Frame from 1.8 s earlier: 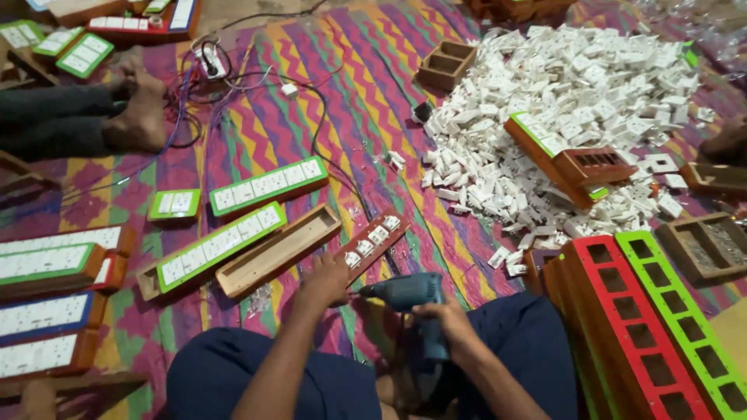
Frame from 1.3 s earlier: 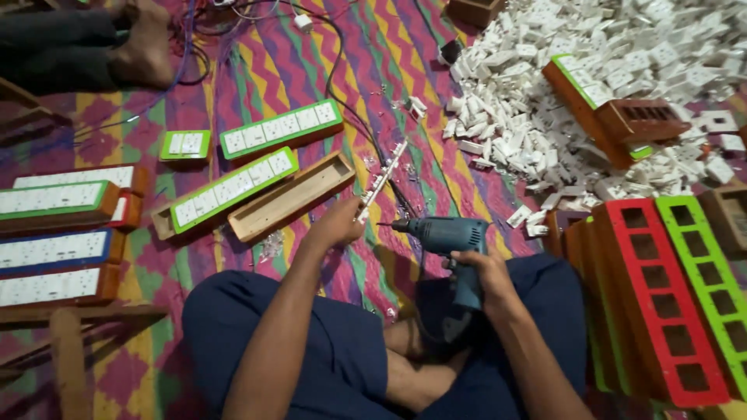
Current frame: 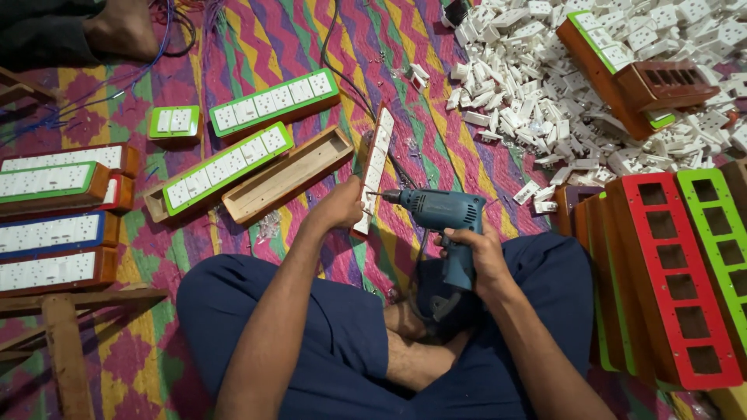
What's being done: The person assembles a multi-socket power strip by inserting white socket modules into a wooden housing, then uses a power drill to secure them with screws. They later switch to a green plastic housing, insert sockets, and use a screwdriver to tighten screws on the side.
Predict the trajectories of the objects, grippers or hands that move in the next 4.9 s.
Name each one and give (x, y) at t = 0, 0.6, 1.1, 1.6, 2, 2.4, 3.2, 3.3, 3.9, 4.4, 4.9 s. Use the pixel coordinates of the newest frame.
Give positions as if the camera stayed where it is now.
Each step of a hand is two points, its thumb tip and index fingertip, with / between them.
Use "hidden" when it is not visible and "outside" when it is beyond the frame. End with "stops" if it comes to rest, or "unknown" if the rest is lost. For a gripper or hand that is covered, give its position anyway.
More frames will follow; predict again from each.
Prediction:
blue power drill: (449, 218) (445, 215) (455, 221) (449, 226) (449, 225) (446, 227) (459, 234) (465, 235) (454, 239) stops
left hand: (362, 203)/(356, 193) (358, 207)/(359, 195) (371, 212)/(360, 189) (373, 212)/(363, 186) (373, 212)/(361, 183) (374, 212)/(363, 184) (379, 218)/(372, 189) (377, 221)/(371, 199) (381, 224)/(367, 208) (378, 222)/(365, 208) (377, 220)/(365, 206)
right hand: (450, 231)/(451, 214) (447, 229)/(448, 214) (456, 235)/(457, 214) (452, 239)/(454, 218) (450, 238)/(451, 219) (448, 241)/(451, 223) (463, 247)/(461, 231) (466, 250)/(462, 234) (456, 253)/(456, 234) stops

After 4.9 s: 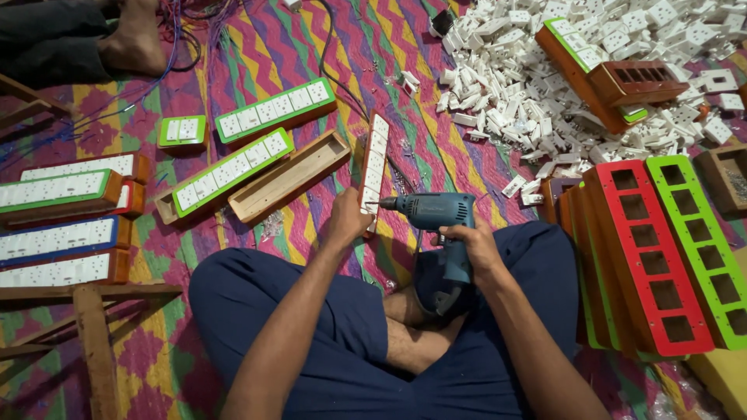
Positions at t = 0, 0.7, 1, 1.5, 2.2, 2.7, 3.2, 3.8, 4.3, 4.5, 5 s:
blue power drill: (442, 218) (444, 217) (446, 216) (446, 223) (436, 224) (439, 212) (425, 204) (428, 214) (423, 227) (421, 230) (428, 227)
dark red socket panel: (375, 173) (380, 169) (379, 169) (376, 166) (373, 165) (370, 155) (351, 168) (352, 161) (359, 159) stops
left hand: (374, 208)/(363, 196) (374, 213)/(368, 197) (374, 208)/(367, 192) (375, 206)/(358, 184) (364, 205)/(337, 181) (380, 199)/(357, 167) (358, 193)/(322, 169) (358, 194)/(317, 170) (367, 182)/(354, 161) (355, 197)/(329, 170) (359, 206)/(328, 170)
right hand: (445, 230)/(445, 212) (446, 229)/(448, 210) (450, 229)/(449, 213) (449, 235)/(450, 219) (439, 235)/(437, 220) (443, 226)/(440, 217) (416, 213)/(411, 232) (431, 221)/(421, 229) (424, 240)/(417, 239) (422, 233)/(414, 236) (429, 232)/(423, 238)

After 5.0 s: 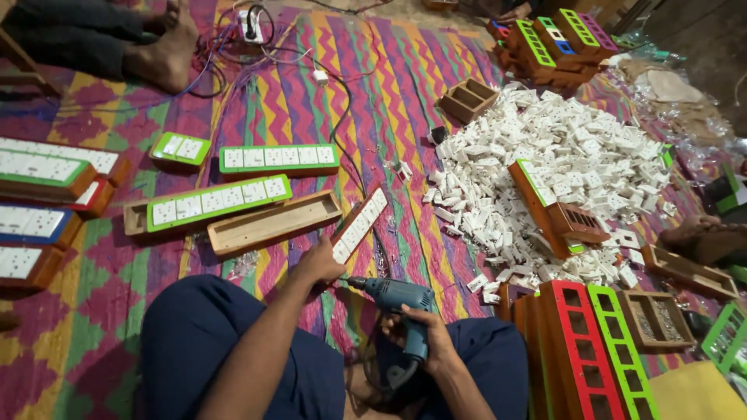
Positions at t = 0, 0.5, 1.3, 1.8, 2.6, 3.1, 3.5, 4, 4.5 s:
left hand: (344, 267)/(322, 227) (346, 272)/(324, 228) (349, 272)/(325, 225) (350, 266)/(323, 223) (354, 232)/(321, 232) (352, 232)/(319, 235) (354, 235)/(330, 242) (339, 286)/(337, 263) (340, 290)/(332, 270)
right hand: (406, 307)/(398, 311) (404, 306)/(396, 309) (417, 304)/(401, 306) (413, 311)/(401, 307) (402, 314)/(397, 303) (394, 316)/(388, 321) (400, 314)/(392, 313) (405, 326)/(407, 309) (404, 326)/(405, 312)

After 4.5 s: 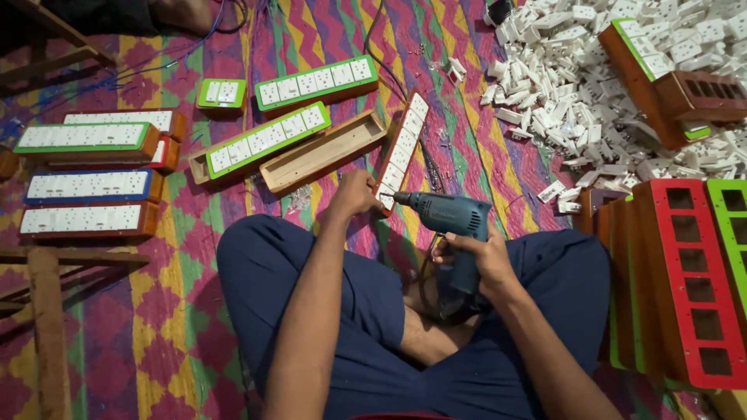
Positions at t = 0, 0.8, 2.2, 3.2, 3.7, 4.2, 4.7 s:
blue power drill: (454, 222) (456, 222) (458, 216) hidden hidden (483, 186) (483, 186)
dark red socket panel: (402, 152) (402, 152) (408, 148) (420, 176) (445, 182) (444, 169) (441, 162)
left hand: (386, 207)/(376, 188) (384, 204)/(378, 189) (395, 198)/(386, 188) (357, 151)/(359, 155) (384, 161)/(409, 172) (407, 176)/(413, 182) (391, 170)/(415, 178)
right hand: (450, 236)/(452, 222) (449, 233)/(455, 222) (459, 225)/(463, 212) (475, 174)/(497, 156) (506, 170)/(508, 159) (484, 180)/(470, 157) (444, 205)/(443, 170)

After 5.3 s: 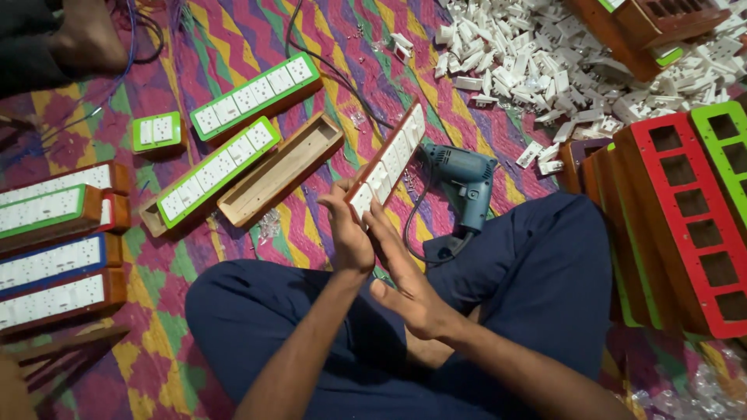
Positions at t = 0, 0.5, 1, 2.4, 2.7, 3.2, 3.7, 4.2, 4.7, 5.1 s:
dark red socket panel: (388, 162) (393, 175) (341, 186) (269, 167) (271, 164) (266, 183) (104, 209) (26, 227) (42, 240) (42, 240)
long wooden housing box: (281, 170) (281, 170) (281, 170) (263, 184) (267, 180) (263, 199) (99, 227) (27, 242) (50, 258) (50, 258)
lime green socket panel: (218, 170) (218, 170) (218, 170) (218, 170) (218, 170) (218, 170) (218, 170) (218, 170) (214, 149) (259, 133)
left hand: (319, 200)/(362, 187) (334, 167)/(350, 185) (262, 153)/(263, 185) (236, 138)/(202, 135) (260, 135)/(229, 132) (247, 133)/(226, 131) (190, 131)/(180, 131) (171, 134)/(169, 133) (155, 125)/(156, 126) (163, 146)/(124, 135)
right hand: (373, 289)/(368, 217) (421, 223)/(444, 151) (399, 210)/(393, 156) (296, 161)/(279, 131) (308, 164)/(290, 134) (311, 128)/(310, 123) (127, 227)/(123, 189) (74, 244)/(58, 192) (212, 160)/(190, 130) (268, 164)/(256, 124)

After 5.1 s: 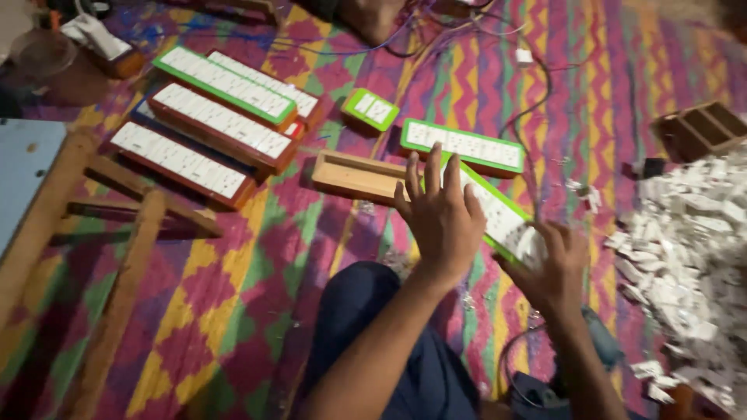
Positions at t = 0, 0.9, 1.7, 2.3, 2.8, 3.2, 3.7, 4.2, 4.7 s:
lime green socket panel: (490, 212) (584, 314) (529, 317) (522, 315) (521, 297) (518, 287) (522, 293) (527, 307) (528, 315)
left hand: (472, 191)/(458, 162) (568, 271)/(560, 241) (533, 224)/(535, 232) (504, 207)/(535, 229) (484, 206)/(546, 203) (473, 202)/(536, 199) (486, 204)/(548, 208) (509, 209)/(579, 232) (520, 216)/(581, 242)
right hand: (501, 255)/(533, 224) (594, 371)/(637, 351) (569, 383)/(583, 336) outside/(605, 363) outside/(590, 369) (579, 405)/(593, 381) outside/(583, 370) outside/(564, 368) outside/(562, 351)

